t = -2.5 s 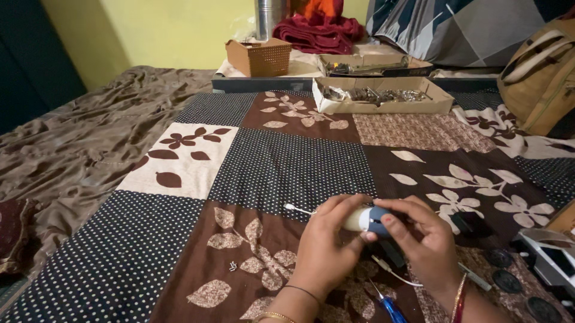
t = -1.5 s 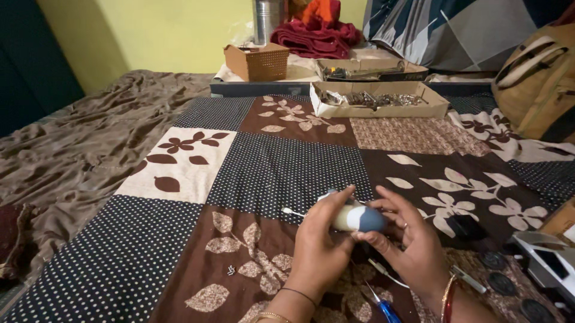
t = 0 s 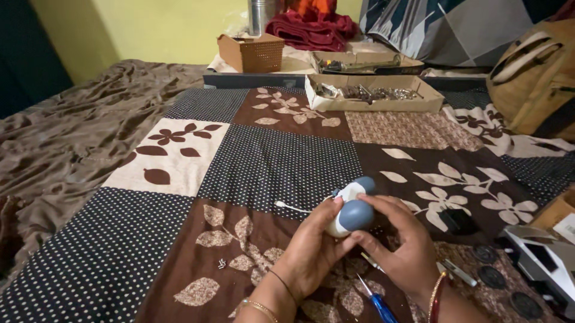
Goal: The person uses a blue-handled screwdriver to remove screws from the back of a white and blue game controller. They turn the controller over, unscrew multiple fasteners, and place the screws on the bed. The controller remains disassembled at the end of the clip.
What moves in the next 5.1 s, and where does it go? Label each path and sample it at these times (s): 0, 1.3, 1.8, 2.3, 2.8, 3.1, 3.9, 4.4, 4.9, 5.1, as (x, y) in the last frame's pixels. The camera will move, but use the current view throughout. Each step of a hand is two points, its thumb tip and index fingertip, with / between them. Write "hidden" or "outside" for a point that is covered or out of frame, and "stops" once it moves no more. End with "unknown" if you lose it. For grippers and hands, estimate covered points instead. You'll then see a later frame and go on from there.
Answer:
white and blue game controller: (350, 208) (386, 207) (384, 222) (372, 212) (346, 202) (348, 200) (297, 234) stops
left hand: (337, 198)/(354, 201) (341, 207)/(363, 203) (353, 252)/(384, 219) (349, 249)/(379, 206) (347, 241)/(349, 196) (351, 241)/(351, 193) (302, 263)/(310, 234) (286, 257)/(301, 249) stops
right hand: (356, 235)/(362, 198) (399, 202)/(424, 164) (384, 215)/(394, 174) (399, 210)/(393, 172) (355, 251)/(365, 181) (359, 255)/(368, 184) (356, 225)/(351, 214) (214, 259)/(208, 251) (226, 256)/(221, 255) (222, 255)/(219, 252)

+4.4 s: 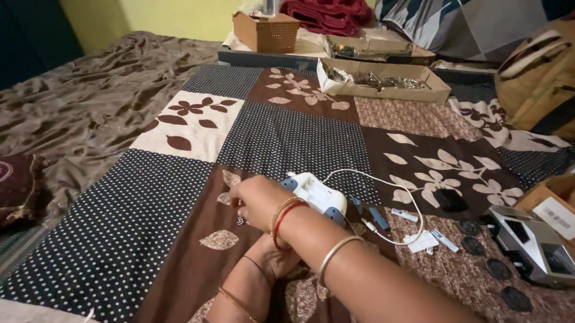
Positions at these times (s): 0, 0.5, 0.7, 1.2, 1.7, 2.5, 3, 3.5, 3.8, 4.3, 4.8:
white and blue game controller: (315, 196) (312, 195) (312, 197) (312, 195) (314, 194) (313, 181) (320, 172) stops
left hand: (299, 214)/(311, 211) (295, 215)/(307, 212) (295, 214)/(308, 211) (282, 223)/(297, 220) (299, 219)/(307, 213) (327, 216)/(325, 197) (330, 205)/(313, 197) (335, 208)/(337, 197) (336, 206)/(338, 187) (332, 207)/(327, 186) (329, 206)/(319, 192)
right hand: (240, 211)/(233, 204) (248, 210)/(243, 210) (245, 209)/(241, 208) (245, 211)/(234, 205) (238, 200)/(234, 198) (349, 204)/(349, 199) (346, 207)/(348, 200) (346, 205)/(347, 196) (344, 207)/(345, 195) (366, 200)/(361, 194) (370, 203)/(373, 195)

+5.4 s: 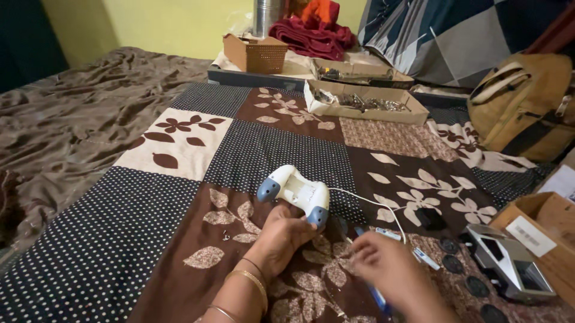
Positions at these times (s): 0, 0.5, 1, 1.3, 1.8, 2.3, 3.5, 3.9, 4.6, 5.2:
blue-handled screwdriver: (376, 293) (375, 234) (375, 243) (384, 232) (372, 234) (358, 235) (337, 225) (332, 218) (343, 219) (342, 223)
left hand: (311, 224)/(313, 209) (308, 220)/(305, 202) (307, 220)/(309, 200) (306, 221)/(306, 200) (306, 220)/(299, 206) (307, 219)/(305, 206) stops
right hand: (344, 263)/(348, 255) (384, 237)/(365, 218) (369, 259)/(357, 231) (368, 240)/(372, 226) (371, 250)/(365, 236) (352, 245)/(351, 232) (348, 241)/(350, 224) (338, 223)/(343, 211) (350, 229)/(360, 209) (350, 226)/(361, 219)

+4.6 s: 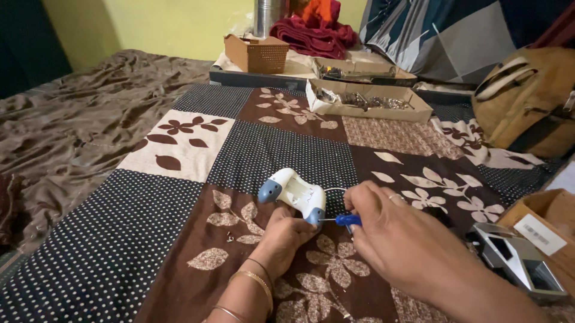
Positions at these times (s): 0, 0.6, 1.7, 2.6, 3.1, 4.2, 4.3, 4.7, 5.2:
blue-handled screwdriver: (347, 220) (345, 224) (350, 228) (344, 233) (344, 230) (351, 240) (351, 242) (343, 235) (353, 236)
left hand: (313, 225)/(310, 210) (313, 225)/(310, 209) (314, 226)/(307, 196) (315, 228)/(309, 199) (315, 227)/(310, 198) (316, 212)/(315, 206) (315, 213)/(315, 207) (316, 214)/(310, 202) (314, 215)/(314, 210)
right hand: (353, 230)/(363, 209) (353, 227)/(364, 219) (362, 238)/(358, 225) (356, 250)/(354, 232) (350, 232)/(358, 233) (346, 251)/(350, 231) (357, 251)/(348, 234) (349, 239)/(352, 244) (349, 248)/(343, 229)

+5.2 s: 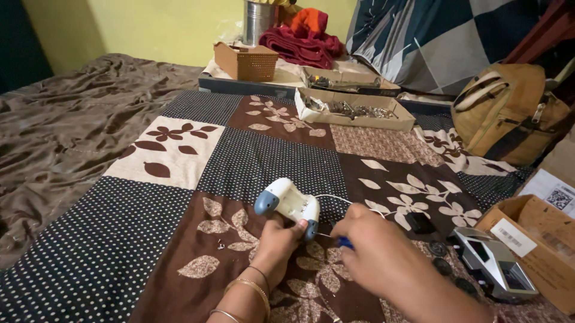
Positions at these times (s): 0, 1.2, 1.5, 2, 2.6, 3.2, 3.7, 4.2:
white and blue game controller: (290, 205) (289, 204) (290, 207) (290, 203) (295, 204) (277, 197) (282, 193) (281, 195)
blue-handled screwdriver: (342, 241) (326, 238) (331, 247) (326, 237) (324, 247) (363, 231) (346, 204) (355, 202)
left hand: (304, 222)/(304, 217) (304, 222)/(296, 208) (308, 224)/(299, 211) (308, 223)/(294, 205) (311, 227)/(302, 208) (301, 211)/(293, 203) (301, 213)/(298, 197) (300, 208)/(302, 198)
right hand: (338, 253)/(332, 235) (334, 243)/(333, 236) (338, 258)/(334, 244) (336, 237)/(332, 238) (331, 258)/(326, 254) (374, 234)/(363, 225) (359, 205)/(351, 197) (357, 204)/(351, 194)

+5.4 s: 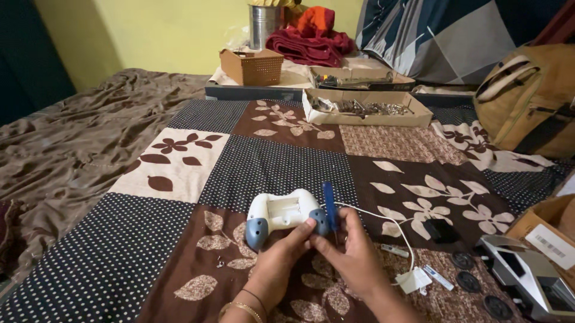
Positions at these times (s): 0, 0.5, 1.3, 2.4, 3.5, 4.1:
white and blue game controller: (286, 214) (306, 214) (315, 271) (312, 263) (313, 272) (312, 271)
blue-handled screwdriver: (331, 212) (363, 210) (374, 203) (388, 228) (353, 198) (358, 206)
left hand: (308, 224)/(311, 219) (321, 233)/(317, 215) (312, 234)/(324, 226) (309, 231)/(311, 216) (304, 229)/(322, 219) (309, 233)/(319, 222)
right hand: (313, 237)/(325, 214) (339, 219)/(341, 209) (373, 212)/(356, 212) (366, 226)/(366, 220) (335, 214)/(343, 201) (360, 215)/(352, 204)

